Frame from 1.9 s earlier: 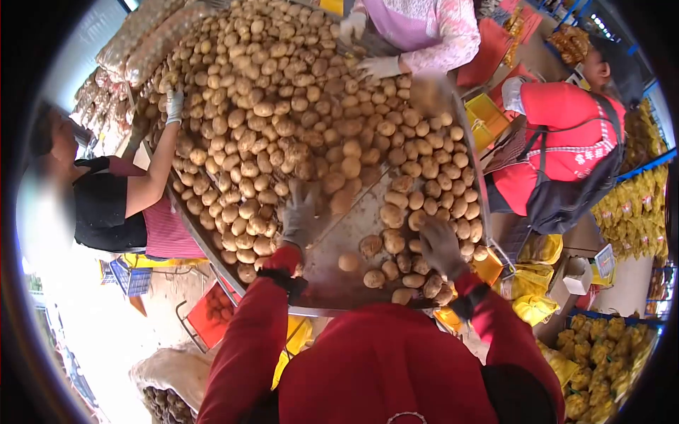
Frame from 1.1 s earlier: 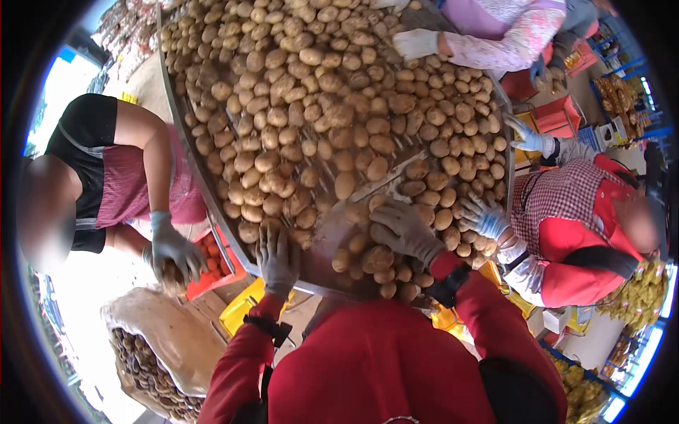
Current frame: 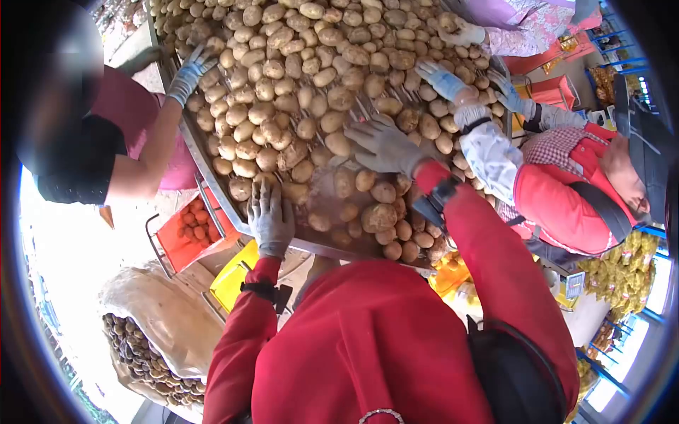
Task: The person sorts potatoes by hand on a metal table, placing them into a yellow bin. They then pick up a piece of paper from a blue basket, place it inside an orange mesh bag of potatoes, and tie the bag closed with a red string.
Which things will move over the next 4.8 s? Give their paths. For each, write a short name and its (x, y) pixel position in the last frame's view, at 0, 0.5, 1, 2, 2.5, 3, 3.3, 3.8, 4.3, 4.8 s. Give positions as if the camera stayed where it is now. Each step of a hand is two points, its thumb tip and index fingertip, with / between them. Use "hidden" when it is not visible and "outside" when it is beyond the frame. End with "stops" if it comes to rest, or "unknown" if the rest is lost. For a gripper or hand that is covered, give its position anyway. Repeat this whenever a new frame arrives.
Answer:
large knobbly potato: (379, 217) (376, 219) (367, 223) (342, 232) (346, 235) (340, 234) (339, 233) (327, 235) (308, 246) (300, 246)
left hand: (285, 202)/(275, 182) (284, 201)/(276, 182) (356, 224)/(350, 209) (331, 245)/(330, 215) (333, 254)/(334, 222) (329, 253)/(333, 216) (341, 264)/(323, 206) (297, 240)/(335, 234) (278, 236)/(325, 234) (307, 273)/(269, 227)
right hand: (359, 140)/(351, 129) (373, 224)/(374, 207) (373, 226)/(362, 209) (369, 223)/(359, 210) (348, 260)/(341, 216) (364, 246)/(354, 207) (371, 231)/(354, 205) (343, 215)/(332, 203) (323, 210)/(311, 195) (299, 252)/(290, 229)

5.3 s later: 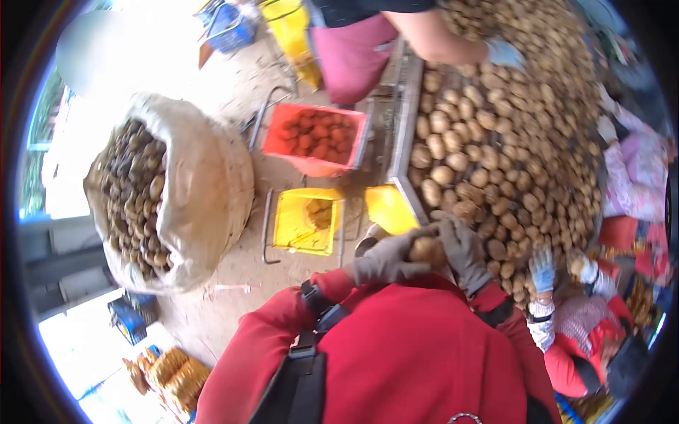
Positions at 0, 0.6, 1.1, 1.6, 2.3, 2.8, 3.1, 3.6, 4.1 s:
left hand: (425, 264)/(427, 231) (360, 198)/(359, 171) (471, 258)/(492, 255) (433, 141)/(422, 111) (414, 147)/(397, 139) (425, 145)/(416, 121) (540, 169)/(546, 163) (503, 237)/(517, 227) (505, 214)/(509, 208)
right hand: (445, 226)/(440, 213) (462, 258)/(465, 241) (480, 293)/(489, 282) (529, 221)/(542, 207) (500, 222)/(505, 213) (596, 271)/(604, 253) (622, 246)/(620, 244) (531, 248)/(532, 249) (546, 224)/(547, 221)

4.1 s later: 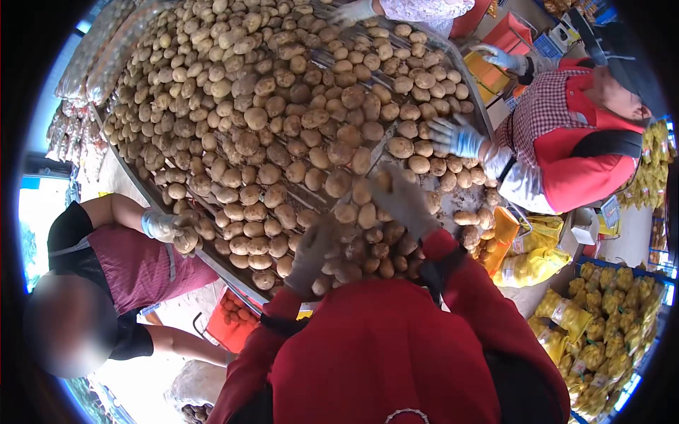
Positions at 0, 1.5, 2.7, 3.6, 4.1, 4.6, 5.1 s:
left hand: (335, 237)/(337, 218) (306, 278)/(303, 259) (285, 361)/(284, 358) (348, 287)/(332, 261) (350, 284)/(333, 259) (371, 268)/(365, 240) (343, 276)/(324, 259)
right hand: (366, 190)/(373, 171) (380, 234)/(372, 212) (403, 260)/(393, 241) (460, 275)/(459, 264) (463, 256)/(470, 235) (441, 250)/(441, 235) (516, 14)/(516, 7)

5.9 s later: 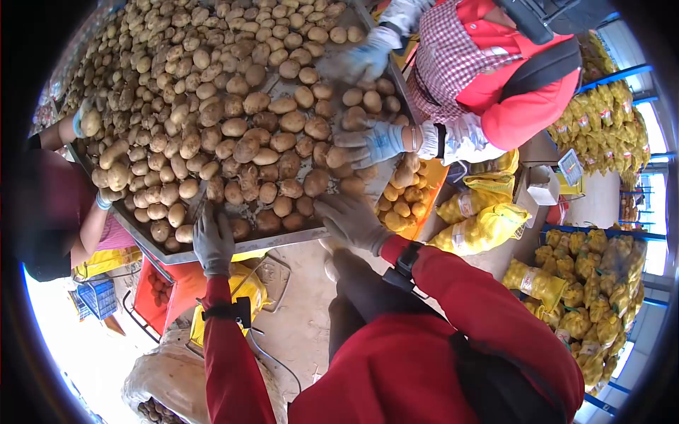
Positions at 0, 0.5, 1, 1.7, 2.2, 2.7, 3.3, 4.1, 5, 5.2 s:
left hand: (221, 217)/(208, 202) (322, 198)/(295, 180) (432, 196)/(423, 177) (282, 227)/(269, 245) (278, 227)/(266, 247) (276, 228)/(269, 243) (276, 231)/(266, 250) (270, 224)/(262, 237) (312, 110)/(307, 92) (336, 115)/(330, 96)
right hand: (327, 220)/(321, 205) (370, 238)/(362, 224) (447, 213)/(440, 206) (330, 170)/(317, 150) (319, 214)/(310, 210) (323, 175)/(316, 193) (288, 200)/(276, 196) (403, 211)/(390, 206) (345, 80)/(341, 65) (387, 179)/(379, 169)

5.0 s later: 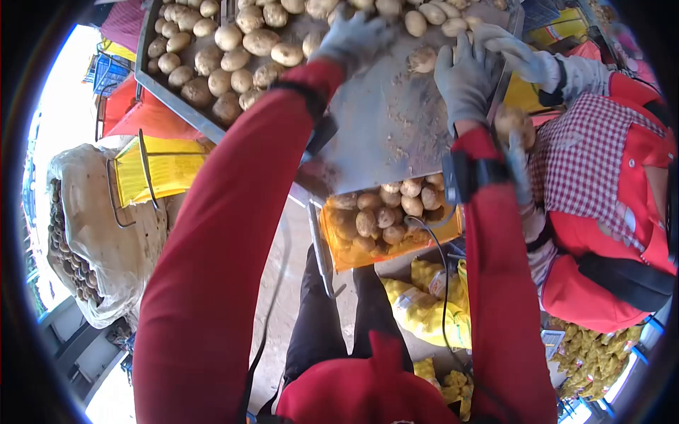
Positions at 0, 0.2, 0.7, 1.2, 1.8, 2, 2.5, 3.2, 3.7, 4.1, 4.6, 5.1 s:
metal bag clamp arm: (473, 217) (473, 217) (473, 217) (473, 217) (473, 217) (473, 217) (473, 217) (473, 217) (473, 217) (473, 217) (473, 217) (462, 205)
left hand: (380, 52)/(394, 33) (394, 69)/(408, 45) (351, 261)/(359, 241) (388, 214)/(396, 199) (358, 238)/(363, 214) (370, 234)/(366, 223) (365, 252)/(366, 221) (257, 219)/(272, 211) (163, 193)/(163, 170) (344, 240)/(344, 227) (367, 232)/(375, 210) (390, 221)/(378, 206)
right hand: (443, 54)/(454, 38) (379, 188)/(381, 170) (379, 219)/(379, 213) (403, 201)/(406, 189) (375, 246)/(378, 235) (402, 241)/(407, 230) (402, 211)/(415, 188) (401, 209)/(414, 182) (404, 217)/(418, 188) (403, 216)/(413, 192) (473, 253)/(487, 238) (458, 237)/(450, 243)

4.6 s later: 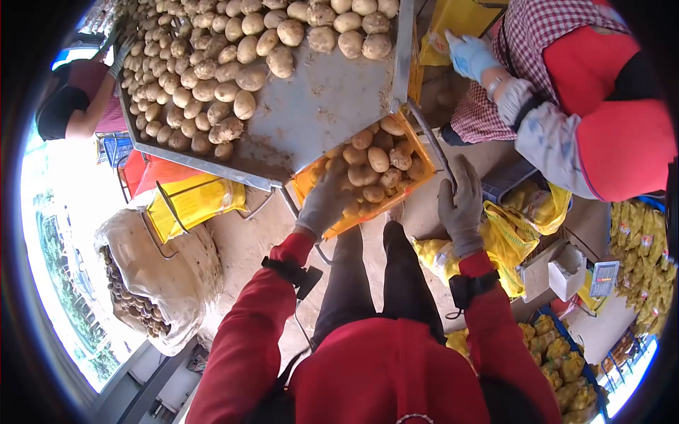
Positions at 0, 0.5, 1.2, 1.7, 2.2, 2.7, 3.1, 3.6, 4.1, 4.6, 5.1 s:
metal bag clamp arm: (432, 143) (429, 135) (435, 137) (441, 139) (432, 142) (453, 141) (446, 139) stops
metal bag clamp arm: (298, 217) (298, 217) (298, 217) (298, 217) (298, 217) (298, 217) (298, 217) (293, 238) (327, 263) stops
left hand: (343, 194)/(342, 170) (363, 176)/(350, 167) (371, 201)/(363, 193) (155, 213)/(160, 203) (383, 220)/(377, 208) (392, 208)/(386, 204) (391, 204)/(387, 200) (395, 216)/(386, 212) (392, 239)/(388, 227) (327, 140)/(326, 143) (337, 136)/(347, 139)
right hand: (448, 180)/(456, 158) (437, 170)/(434, 179) (439, 170)/(434, 172) (444, 170)/(441, 175) (436, 176)/(428, 193) (468, 187)/(475, 187) (329, 274)/(329, 252) (309, 285)/(299, 275) (382, 214)/(378, 214) (395, 224)/(391, 226) (392, 218)/(393, 218)

